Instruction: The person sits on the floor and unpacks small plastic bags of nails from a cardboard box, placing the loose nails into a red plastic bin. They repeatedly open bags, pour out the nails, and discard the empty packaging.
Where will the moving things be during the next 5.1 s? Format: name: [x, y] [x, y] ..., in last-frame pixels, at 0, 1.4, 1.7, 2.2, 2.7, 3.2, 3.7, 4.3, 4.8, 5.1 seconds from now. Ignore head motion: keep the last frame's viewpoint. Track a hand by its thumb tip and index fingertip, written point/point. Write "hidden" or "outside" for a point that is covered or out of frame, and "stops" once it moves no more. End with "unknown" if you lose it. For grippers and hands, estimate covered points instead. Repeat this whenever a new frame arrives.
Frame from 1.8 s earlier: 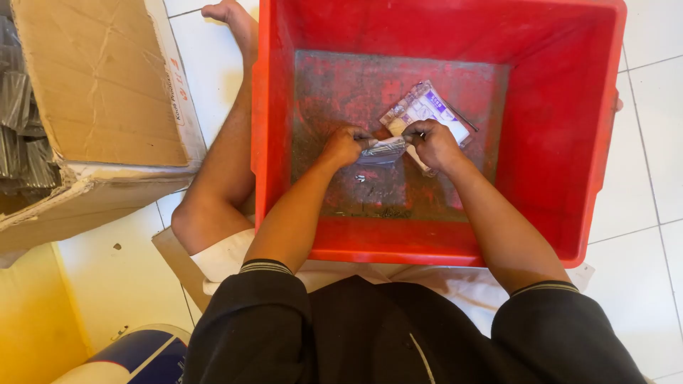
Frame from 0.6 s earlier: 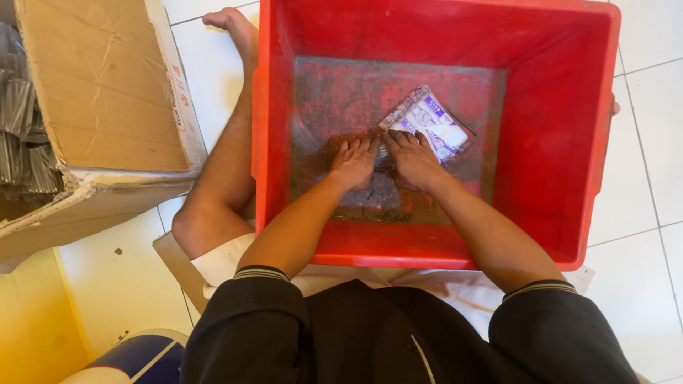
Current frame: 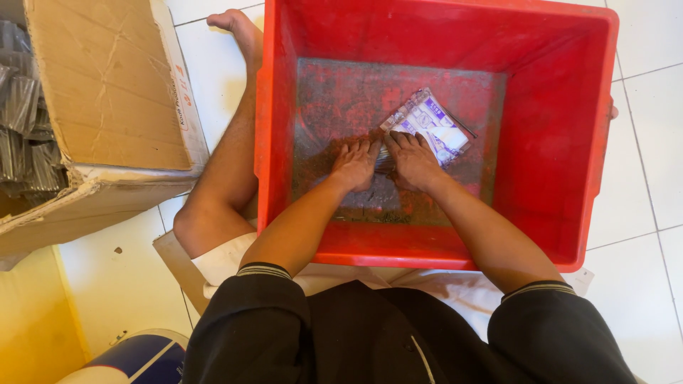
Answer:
small clear bag of nails: [382, 158] [374, 158] [369, 153] [377, 162] [374, 164] [372, 158] [372, 155] [353, 145] [360, 143] [318, 77]
red plastic bin: [427, 134] [427, 134] [427, 134] [427, 134] [401, 123] [398, 117] [399, 119] [405, 122] [402, 118] [399, 109]
left hand: [368, 167]/[379, 146] [373, 163]/[364, 151] [366, 162]/[358, 149] [328, 164]/[322, 152] [369, 161]/[362, 150] [376, 169]/[368, 139] [378, 172]/[366, 138] [356, 140]/[340, 127] [362, 169]/[346, 129] [362, 178]/[357, 171]
right hand: [391, 177]/[386, 139] [396, 181]/[384, 136] [390, 180]/[378, 133] [397, 181]/[378, 131] [394, 180]/[381, 134] [393, 171]/[380, 128] [391, 171]/[377, 127] [369, 142]/[351, 109] [387, 166]/[377, 125] [388, 180]/[390, 151]

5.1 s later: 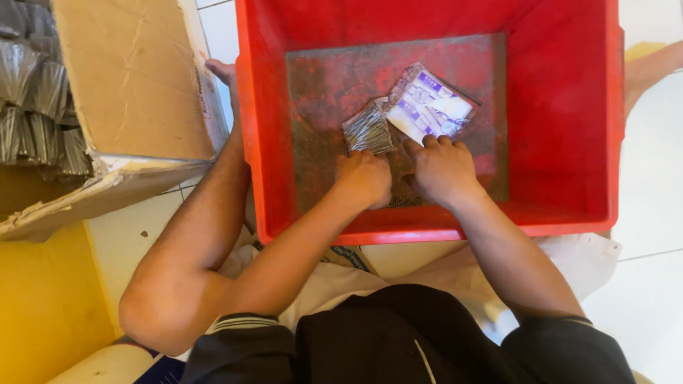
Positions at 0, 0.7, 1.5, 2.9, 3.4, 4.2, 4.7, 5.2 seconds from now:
red plastic bin: [423, 107] [390, 36] [386, 23] [356, 25] stops
left hand: [382, 177]/[377, 168] [350, 94]/[347, 88] [308, 84]/[305, 72] [287, 61]/[292, 64] [156, 65]/[166, 59] outside outside outside
right hand: [409, 179]/[412, 150] [394, 73]/[396, 59] [350, 59]/[360, 47] [324, 89]/[312, 49] [201, 63]/[180, 33] [5, 162]/outside outside [4, 169]/outside

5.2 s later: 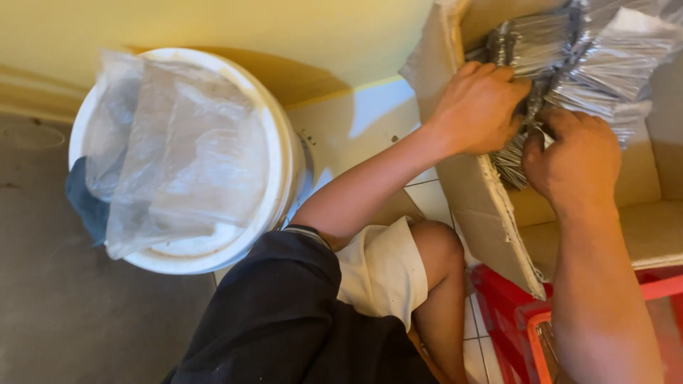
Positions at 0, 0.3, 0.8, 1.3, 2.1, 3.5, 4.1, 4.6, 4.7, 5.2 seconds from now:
left hand: [517, 116]/[516, 100] [492, 122]/[497, 102] [461, 135]/[481, 117] [499, 117]/[481, 117] [503, 124]/[507, 115] [491, 133]/[505, 118] outside outside outside outside
right hand: [538, 139]/[538, 117] [523, 138]/[526, 116] [505, 146]/[510, 121] [500, 159]/[511, 132] [506, 162]/[513, 156] [559, 192]/[578, 174] outside outside outside outside

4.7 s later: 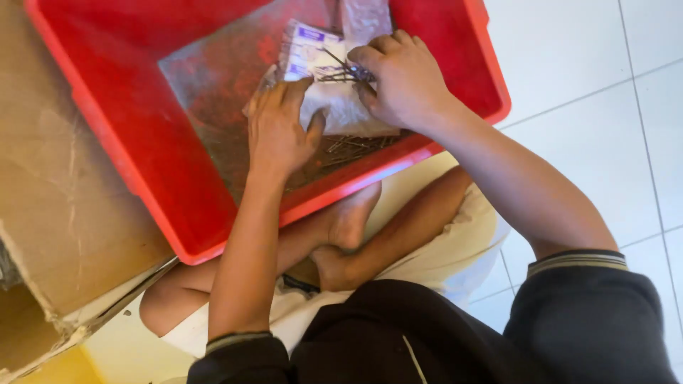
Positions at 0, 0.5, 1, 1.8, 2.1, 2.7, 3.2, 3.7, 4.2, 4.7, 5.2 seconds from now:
small clear bag of nails: [265, 85] [265, 85] [265, 85] [269, 103] [275, 115] [299, 156] [304, 166] [292, 167] [294, 161] [282, 156] [261, 145]
left hand: [323, 111]/[311, 80] [316, 121]/[311, 98] [308, 152]/[294, 130] [253, 121]/[248, 101] [266, 123]/[257, 107] [290, 166]/[291, 161] [278, 169]/[284, 169] [279, 159]/[281, 156] [277, 176]/[275, 126] [282, 188]/[262, 137] [264, 183]/[230, 128]
right hand: [362, 89]/[352, 55] [389, 110]/[387, 89] [374, 99]/[365, 78] [271, 86]/[262, 69] [283, 111]/[277, 84] [308, 155]/[306, 144] [302, 159]/[303, 159] [307, 173]/[307, 160] [292, 153]/[297, 147] [310, 189]/[265, 122] [292, 168]/[240, 112]

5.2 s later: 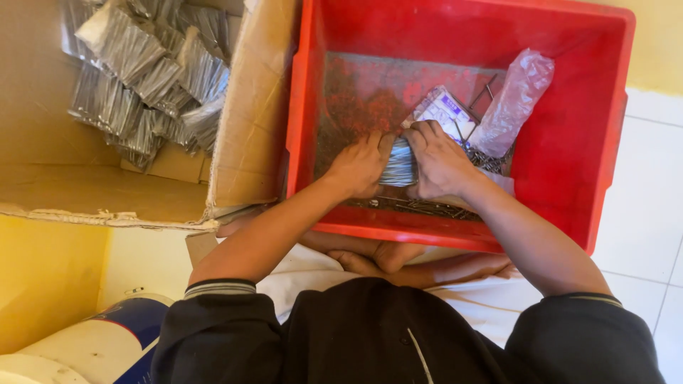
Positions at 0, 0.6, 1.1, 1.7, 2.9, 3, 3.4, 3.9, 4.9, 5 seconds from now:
small clear bag of nails: [398, 163] [307, 99] [155, 59] [188, 86] [176, 64] [176, 64] [176, 64] hidden hidden hidden
empty clear plastic bag: [486, 190] [486, 190] [486, 190] [486, 190] [486, 190] [486, 190] [486, 190] [486, 190] [455, 136] [448, 133]
left hand: [379, 190]/[388, 140] [290, 148]/[273, 59] [170, 106]/[104, 32] [172, 99]/[158, 84] [162, 99]/[160, 72] [161, 87]/[157, 61] [197, 68]/[188, 47] [477, 145]/[495, 126] [446, 145]/[444, 141] [434, 146]/[436, 141]
right hand: [412, 193]/[405, 134] [341, 138]/[299, 56] [200, 89]/[119, 14] [215, 97]/[177, 73] [189, 88]/[155, 63] [183, 83]/[144, 54] [263, 81]/outside [529, 146]/[545, 112] [497, 131]/[525, 103] [499, 106]/[511, 96]

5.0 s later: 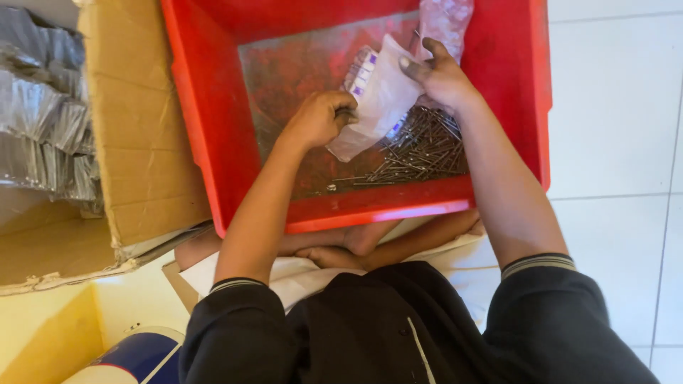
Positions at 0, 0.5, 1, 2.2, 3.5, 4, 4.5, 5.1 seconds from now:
empty clear plastic bag: [378, 98] [364, 81] [325, 56] [354, 91] [347, 75] [357, 83] [363, 94] [359, 86]
left hand: [353, 119]/[352, 114] [328, 112]/[328, 76] [351, 91]/[348, 75] [334, 100]/[336, 97] [332, 98]/[328, 91] [345, 110]/[349, 99] [349, 96]/[352, 95] [337, 72]/[343, 81]
right hand: [401, 58]/[422, 42] [391, 81]/[391, 75] [361, 105]/[359, 107] [364, 96]/[360, 88] [358, 99]/[357, 93] [359, 97]/[367, 86] [370, 90]/[365, 82] [347, 101]/[354, 91]

